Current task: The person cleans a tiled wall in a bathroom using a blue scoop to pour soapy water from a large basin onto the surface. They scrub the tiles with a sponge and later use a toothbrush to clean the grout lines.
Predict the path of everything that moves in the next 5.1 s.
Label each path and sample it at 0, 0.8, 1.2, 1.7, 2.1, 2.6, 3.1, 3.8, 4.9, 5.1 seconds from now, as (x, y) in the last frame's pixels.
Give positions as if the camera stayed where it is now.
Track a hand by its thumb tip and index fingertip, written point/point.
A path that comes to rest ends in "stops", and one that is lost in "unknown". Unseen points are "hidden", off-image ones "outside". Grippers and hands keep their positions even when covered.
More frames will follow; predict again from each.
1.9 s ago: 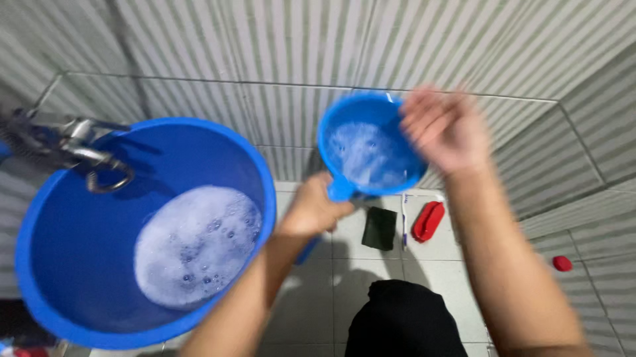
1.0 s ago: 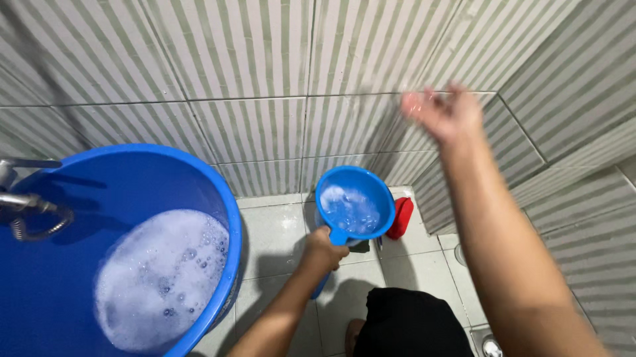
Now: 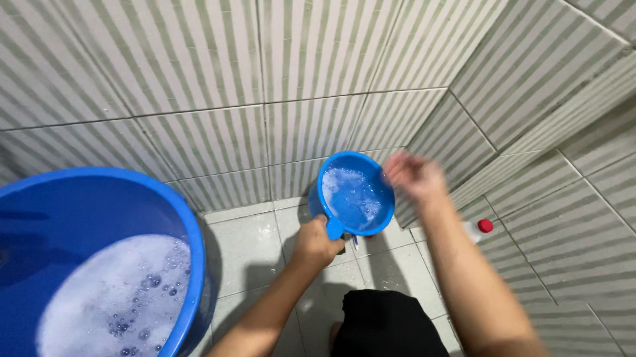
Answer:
blue plastic scoop: (354, 197) (398, 204) (418, 212) (436, 212) (445, 220) (497, 241) (503, 232) (377, 217) (296, 214) (290, 219)
left hand: (340, 241)/(328, 226) (378, 243)/(367, 230) (392, 248)/(385, 237) (409, 249)/(396, 236) (408, 251)/(404, 235) (461, 270)/(454, 252) (460, 263)/(451, 243) (355, 257)/(349, 245) (294, 261)/(282, 254) (289, 260)/(280, 254)
right hand: (412, 157)/(400, 155) (497, 165)/(482, 152) (414, 216)/(406, 212) (536, 189)/(514, 184) (436, 218)/(428, 214) (508, 237)/(500, 223) (610, 244)/(614, 244) (373, 212)/(365, 211) (284, 79)/(262, 73) (300, 72)/(287, 75)

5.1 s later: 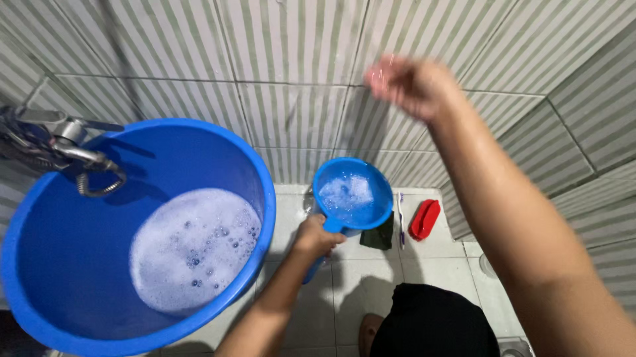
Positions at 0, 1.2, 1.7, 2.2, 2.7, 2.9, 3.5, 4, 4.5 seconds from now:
blue plastic scoop: (351, 199) (340, 212) (345, 193) (338, 192) (351, 191) (352, 194) (361, 194) (362, 192) (373, 184)
dark green scouring sponge: (378, 235) (392, 237) (385, 218) (446, 64) (406, 112) (408, 112) (425, 128) (531, 24) (454, 126)
left hand: (344, 237)/(335, 230) (346, 240)/(339, 241) (347, 215)/(345, 221) (341, 218)/(338, 224) (353, 220)/(348, 225) (353, 221)/(348, 225) (363, 220)/(358, 225) (364, 220)/(358, 223) (374, 224)/(364, 224)
right hand: (395, 59)/(381, 60) (402, 211)/(384, 221) (380, 208)/(376, 194) (435, 75)/(459, 44) (405, 130)/(400, 107) (422, 130)/(409, 107) (412, 142)/(428, 113) (526, 33)/(587, 18) (461, 119)/(482, 117)

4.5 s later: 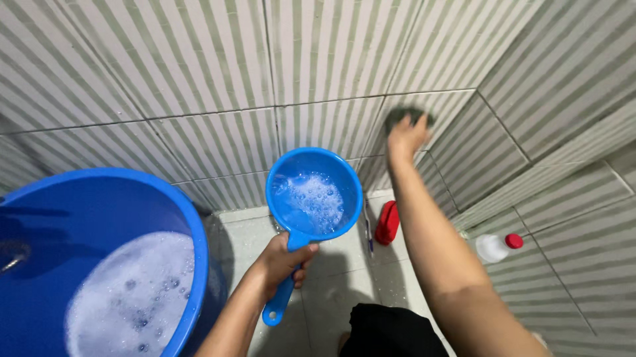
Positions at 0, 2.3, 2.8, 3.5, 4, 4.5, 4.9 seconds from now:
blue plastic scoop: (312, 204) (318, 211) (318, 211) (298, 209) (311, 210) (317, 208) (321, 216)
dark green scouring sponge: (407, 119) (461, 26) (391, 139) (397, 104) (400, 131) (479, 41) (481, 58)
left hand: (317, 249)/(308, 250) (324, 252)/(314, 250) (323, 248)/(318, 250) (304, 240)/(301, 241) (313, 246)/(308, 248) (321, 243)/(313, 244) (323, 251)/(316, 251)
right hand: (407, 114)/(428, 109) (449, 30)/(491, 14) (378, 150)/(398, 127) (410, 97)/(427, 80) (390, 129)/(409, 122) (454, 48)/(497, 40) (479, 56)/(504, 43)

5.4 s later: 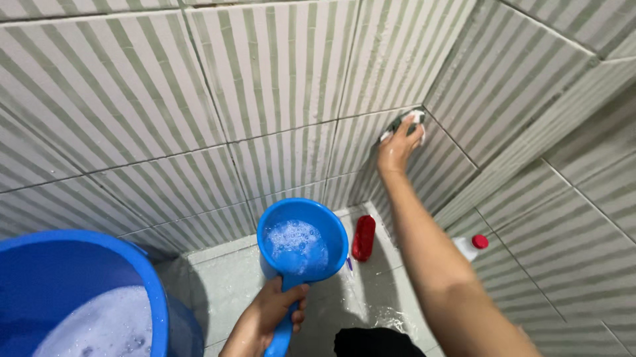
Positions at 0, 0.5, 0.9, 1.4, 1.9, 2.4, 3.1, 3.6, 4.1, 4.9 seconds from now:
blue plastic scoop: (301, 249) (315, 248) (308, 255) (314, 253) (315, 256) (316, 256) (311, 258) (311, 260) (299, 261) (308, 226)
dark green scouring sponge: (403, 125) (441, 97) (478, 99) (437, 190) (447, 141) (483, 7) (487, 27) (408, 205) (464, 115) (370, 171)
left hand: (306, 287)/(300, 287) (320, 290)/(314, 290) (314, 295)/(308, 297) (319, 295)/(312, 295) (321, 298)/(314, 296) (323, 299)/(315, 298) (317, 298)/(312, 297) (315, 298)/(308, 299) (304, 296)/(298, 293) (316, 257)/(315, 258)
right hand: (392, 133)/(415, 111) (432, 132)/(434, 105) (467, 116)/(459, 97) (443, 214)/(438, 207) (446, 168)/(449, 153) (492, 23)/(495, 3) (476, 57)/(474, 44) (413, 218)/(413, 214) (451, 148)/(455, 136) (388, 160)/(379, 148)

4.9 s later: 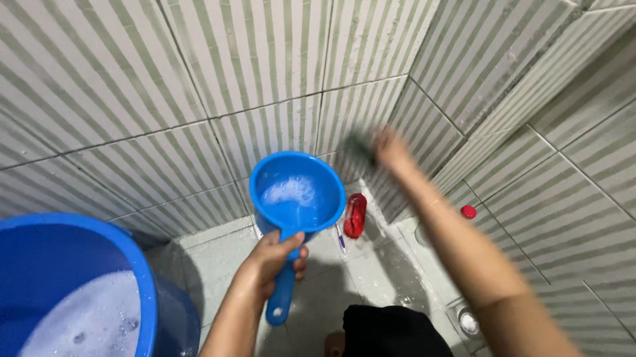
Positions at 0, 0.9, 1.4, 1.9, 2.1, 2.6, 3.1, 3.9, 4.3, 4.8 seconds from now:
blue plastic scoop: (295, 203) (293, 220) (276, 229) (273, 235) (276, 233) (282, 221) (277, 206) (258, 215) (245, 215) (229, 224)
dark green scouring sponge: (360, 149) outside (381, 79) (376, 121) (395, 62) (398, 78) outside outside outside (248, 95)
left hand: (304, 234)/(304, 236) (298, 253)/(293, 254) (282, 262)/(277, 263) (279, 265)/(276, 265) (280, 264)/(277, 264) (288, 254)/(286, 255) (282, 247)/(282, 246) (263, 252)/(263, 250) (254, 252)/(253, 252) (241, 258)/(240, 261)
right hand: (377, 137)/(368, 125) outside (383, 76)/(396, 74) (381, 114)/(393, 115) (407, 57)/(414, 58) (391, 91)/(402, 75) outside (327, 6)/outside (293, 28)/outside (271, 125)/(238, 107)

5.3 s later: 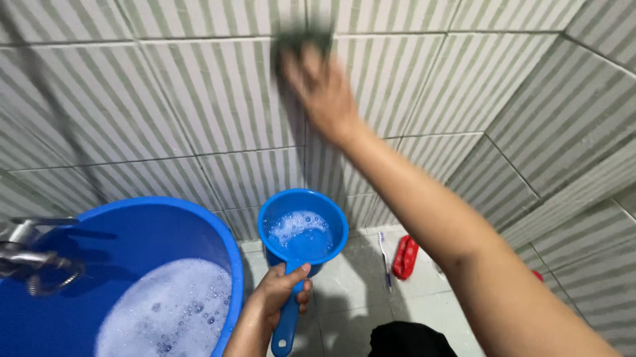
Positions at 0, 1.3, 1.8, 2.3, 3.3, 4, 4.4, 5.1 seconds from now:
blue plastic scoop: (301, 236) (304, 231) (288, 231) (295, 238) (299, 240) (292, 245) (283, 252) (234, 237)
dark green scouring sponge: (300, 50) (362, 238) (359, 180) (352, 159) (422, 78) (347, 46) (289, 158) (300, 159)
left hand: (307, 265)/(305, 270) (322, 271)/(310, 271) (297, 255)/(298, 260) (298, 263)/(301, 266) (304, 263)/(306, 268) (297, 268)/(299, 274) (288, 279)/(289, 284) (233, 288)/(231, 297)
right hand: (312, 89)/(289, 59) (372, 231)/(360, 229) (366, 179)/(368, 162) (359, 176)/(339, 161) (421, 78)/(450, 68) (349, 71)/(337, 37) (305, 169)/(288, 163) (309, 178)/(294, 168)

